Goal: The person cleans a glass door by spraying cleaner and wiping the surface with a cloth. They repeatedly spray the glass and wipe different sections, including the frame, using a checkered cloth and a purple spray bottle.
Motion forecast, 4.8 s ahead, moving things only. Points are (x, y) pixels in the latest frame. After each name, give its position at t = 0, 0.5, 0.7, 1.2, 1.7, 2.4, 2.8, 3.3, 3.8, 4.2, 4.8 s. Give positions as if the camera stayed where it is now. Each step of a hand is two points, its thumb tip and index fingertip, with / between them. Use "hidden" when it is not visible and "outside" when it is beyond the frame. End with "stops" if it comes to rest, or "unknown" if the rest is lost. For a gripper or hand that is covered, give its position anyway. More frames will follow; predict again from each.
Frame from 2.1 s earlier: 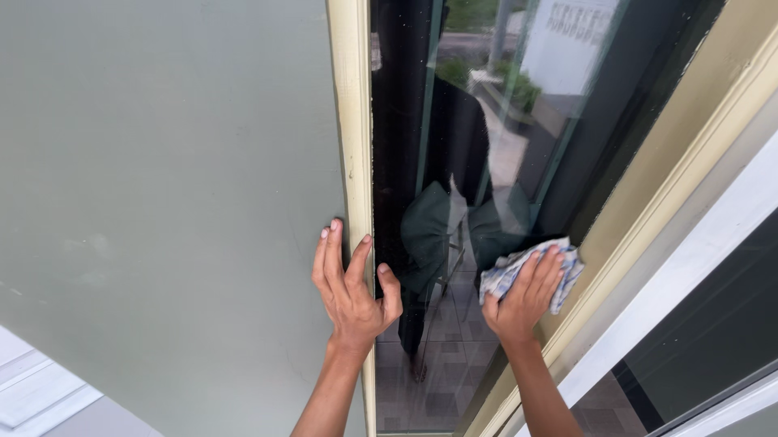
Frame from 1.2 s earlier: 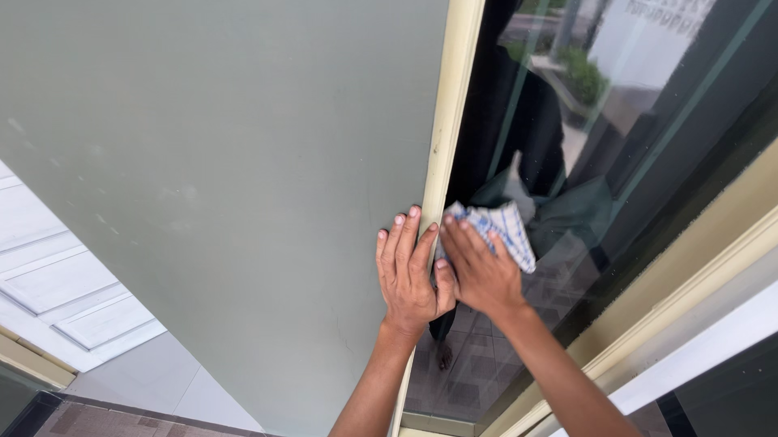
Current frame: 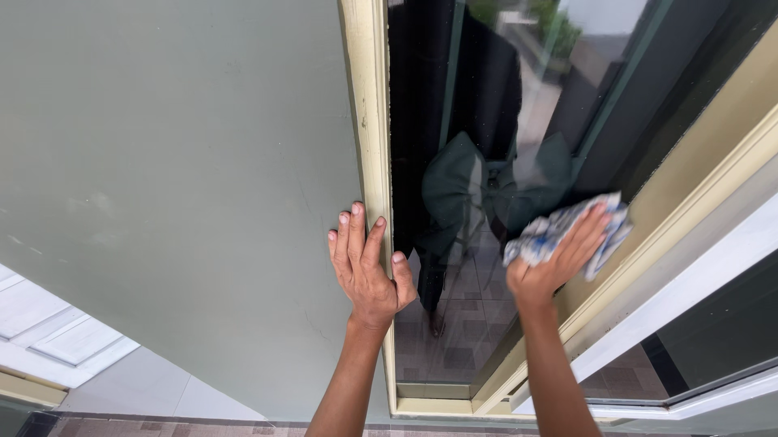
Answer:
blue and white checkered cloth: (568, 233) (452, 266) (499, 278) (574, 283) (473, 277) (516, 147) (469, 269) (536, 299) (512, 328) (565, 194) (556, 295)
left hand: (392, 250)/(377, 220) (396, 250)/(381, 220) (403, 268)/(387, 241) (421, 295)/(403, 273) (420, 307)/(396, 279) (423, 315)/(406, 284) (424, 318)/(406, 287) (419, 319)/(396, 290) (433, 317)/(424, 284) (431, 311)/(427, 282) (430, 297)/(425, 270)
right hand: (533, 240)/(594, 207) (409, 282)/(415, 256) (461, 295)/(478, 264) (553, 284)/(611, 270) (439, 296)/(444, 265) (444, 191)/(463, 130) (427, 285)/(429, 250) (502, 308)/(529, 284) (534, 318)/(519, 295) (560, 190)/(617, 191) (524, 305)/(567, 285)

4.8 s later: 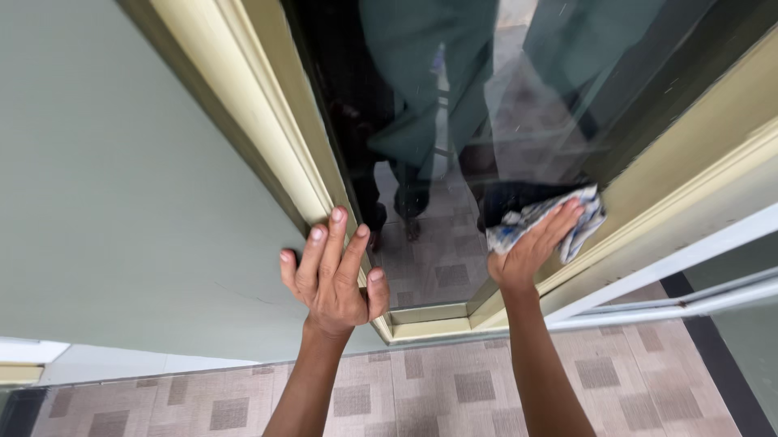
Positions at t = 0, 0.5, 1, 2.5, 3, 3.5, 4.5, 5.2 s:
blue and white checkered cloth: (545, 222) (563, 211) (604, 114) (442, 117) outside (495, 64) (402, 243) (442, 92)
left hand: (374, 268)/(361, 228) (396, 179)/(389, 136) (380, 114)/(358, 31) (373, 103)/(354, 26) (381, 137)/(355, 63) (409, 174)/(375, 109) (350, 264)/(327, 229) (344, 274)/(332, 236)
right hand: (504, 241)/(557, 206) (521, 217)/(592, 204) (561, 114)/(656, 71) (415, 175)/(387, 129) outside (441, 134)/(443, 68) (374, 273)/(365, 246) (346, 135)/(374, 62)

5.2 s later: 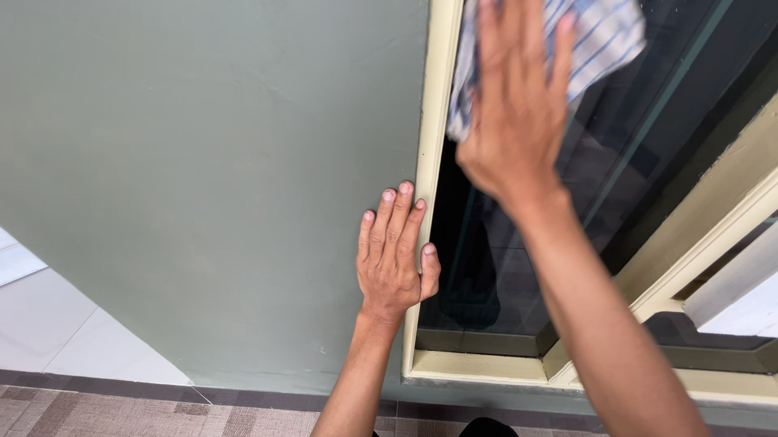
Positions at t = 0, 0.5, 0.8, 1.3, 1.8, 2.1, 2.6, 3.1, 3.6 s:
blue and white checkered cloth: (550, 49) (628, 234) (563, 286) (455, 318) (468, 303) (534, 328) (464, 334) (644, 293) outside
left hand: (424, 240)/(418, 199) (418, 270)/(402, 240) (419, 278)/(402, 247) (413, 279)/(397, 247) (405, 275)/(387, 245) (406, 268)/(389, 238) (400, 280)/(382, 250) (425, 355)/(400, 326) (542, 322)/(521, 275)
right hand: (449, 96)/(489, 21) (575, 247)/(628, 221) (502, 301)/(574, 293) (446, 335)/(432, 315) (452, 320)/(449, 299) (509, 326)/(548, 323) (445, 337)/(478, 325) (593, 293)/(693, 284) outside

